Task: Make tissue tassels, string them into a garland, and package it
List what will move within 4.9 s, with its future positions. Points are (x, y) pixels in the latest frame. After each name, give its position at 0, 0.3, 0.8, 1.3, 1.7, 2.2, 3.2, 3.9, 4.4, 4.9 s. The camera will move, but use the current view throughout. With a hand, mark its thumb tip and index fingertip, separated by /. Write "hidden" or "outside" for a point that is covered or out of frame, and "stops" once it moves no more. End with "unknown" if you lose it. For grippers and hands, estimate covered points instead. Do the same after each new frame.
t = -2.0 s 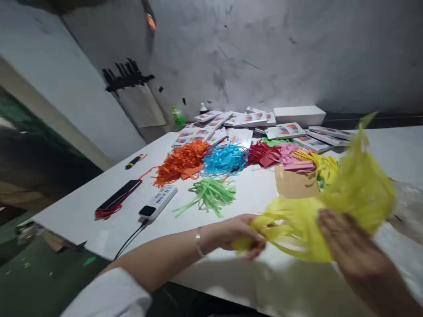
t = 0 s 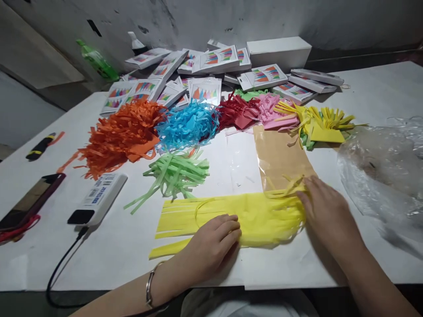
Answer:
yellow fringed tissue tassel: (248, 219) (248, 217) (245, 209) (242, 207) (244, 206) (249, 207) (239, 205) (248, 205) (241, 203) (240, 204)
left hand: (235, 239)/(246, 235) (233, 235)/(244, 232) (226, 205)/(224, 211) (228, 197)/(224, 203) (233, 213)/(235, 213) (233, 214)/(235, 217) (231, 203)/(222, 208) (229, 204)/(230, 208) (231, 200)/(230, 203) (233, 204)/(234, 210)
right hand: (296, 194)/(297, 181) (264, 234)/(254, 228) (263, 207)/(271, 220) (260, 211)/(256, 212) (251, 217)/(254, 223) (276, 210)/(266, 202) (258, 215)/(255, 222) (275, 210)/(268, 216) (260, 209)/(256, 216) (253, 209)/(254, 219)

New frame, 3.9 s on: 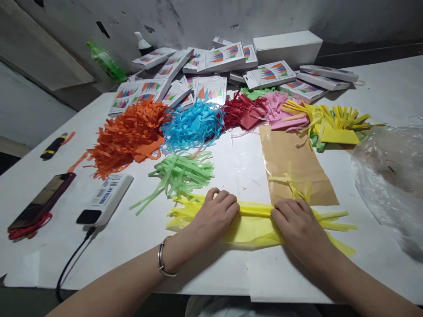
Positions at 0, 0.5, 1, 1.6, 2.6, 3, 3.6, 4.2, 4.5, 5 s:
yellow fringed tissue tassel: (254, 210) (246, 207) (247, 207) (253, 212) (328, 150) (289, 189) (307, 200) (306, 191) (303, 191) (303, 188)
yellow fringed tissue tassel: (251, 232) (251, 232) (251, 232) (251, 232) (257, 217) (317, 199) stops
left hand: (234, 208)/(235, 212) (236, 204)/(235, 207) (239, 209)/(240, 215) (236, 212)/(234, 216) (244, 217)/(255, 201) (298, 217)/(317, 209) (419, 181)/(372, 184) (414, 148)/(387, 156) (385, 167)/(387, 171) (398, 155)/(377, 153)
right hand: (283, 216)/(275, 222) (267, 215)/(263, 222) (260, 215)/(261, 225) (274, 210)/(274, 218) outside/(408, 158) (374, 191)/(350, 190) (392, 190)/(393, 178) (418, 179)/(393, 184) outside/(394, 188) (409, 184)/(391, 178)

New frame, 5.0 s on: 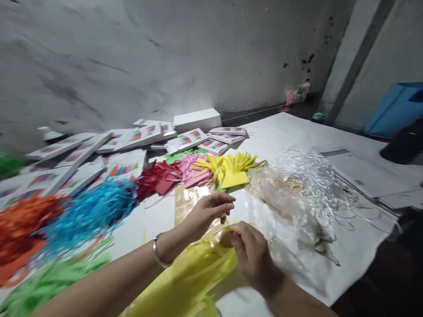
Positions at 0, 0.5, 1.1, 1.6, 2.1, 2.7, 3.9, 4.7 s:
yellow fringed tissue tassel: (208, 251) (193, 288) outside outside outside outside stops
yellow fringed tissue tassel: (175, 291) (175, 291) (175, 291) (175, 291) outside outside (173, 307) outside
left hand: (237, 205)/(236, 203) outside/(145, 306) outside outside outside outside outside outside
right hand: (235, 234)/(226, 233) outside outside outside outside outside (195, 277)/(196, 277) outside

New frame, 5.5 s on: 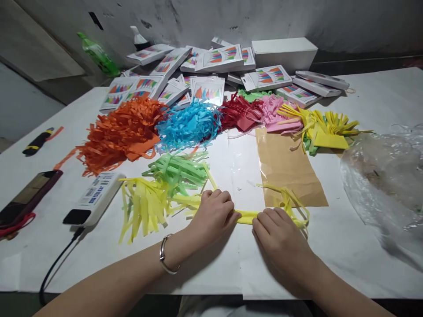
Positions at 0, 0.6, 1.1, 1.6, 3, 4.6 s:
yellow fringed tissue tassel: (247, 217) (249, 224) (250, 221) (243, 222) (256, 278) (368, 203)
left hand: (237, 213)/(230, 216) (238, 225)/(235, 230) (233, 216)/(234, 220) (240, 219)/(238, 225) (279, 256)/(267, 250) (389, 184)/(388, 187)
right hand: (265, 224)/(259, 228) (272, 226)/(268, 235) (274, 221)/(265, 225) (255, 223)/(254, 235) (286, 245)/(275, 242) (388, 219)/(359, 213)

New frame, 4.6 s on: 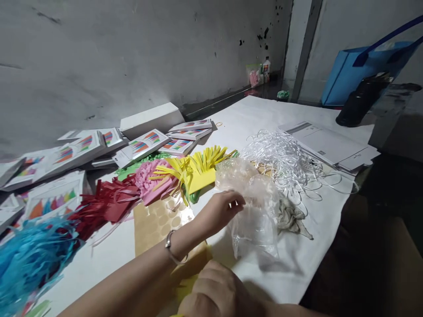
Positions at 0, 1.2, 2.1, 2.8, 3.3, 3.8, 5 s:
yellow fringed tissue tassel: (187, 289) outside outside outside hidden hidden hidden
stack of pink fringed tissue: (153, 180) (153, 180) (153, 180) (153, 180) (153, 180) (151, 181) outside

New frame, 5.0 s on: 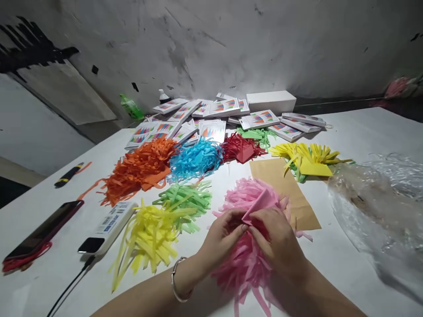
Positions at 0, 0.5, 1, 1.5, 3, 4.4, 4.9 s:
stack of pink fringed tissue: (252, 225) (253, 228) (252, 229) (252, 228) (251, 231) (262, 239) (229, 161)
left hand: (250, 226)/(251, 216) (247, 228)/(251, 218) (243, 225)/(250, 223) (245, 229)/(252, 222) (246, 226)/(250, 227) (249, 232)/(253, 237) (213, 129)/(207, 136)
right hand: (255, 224)/(249, 221) (258, 225)/(255, 226) (258, 226)/(250, 223) (257, 230)/(259, 227) (254, 233)/(263, 242) (285, 222)/(270, 216) (343, 208)/(334, 207)

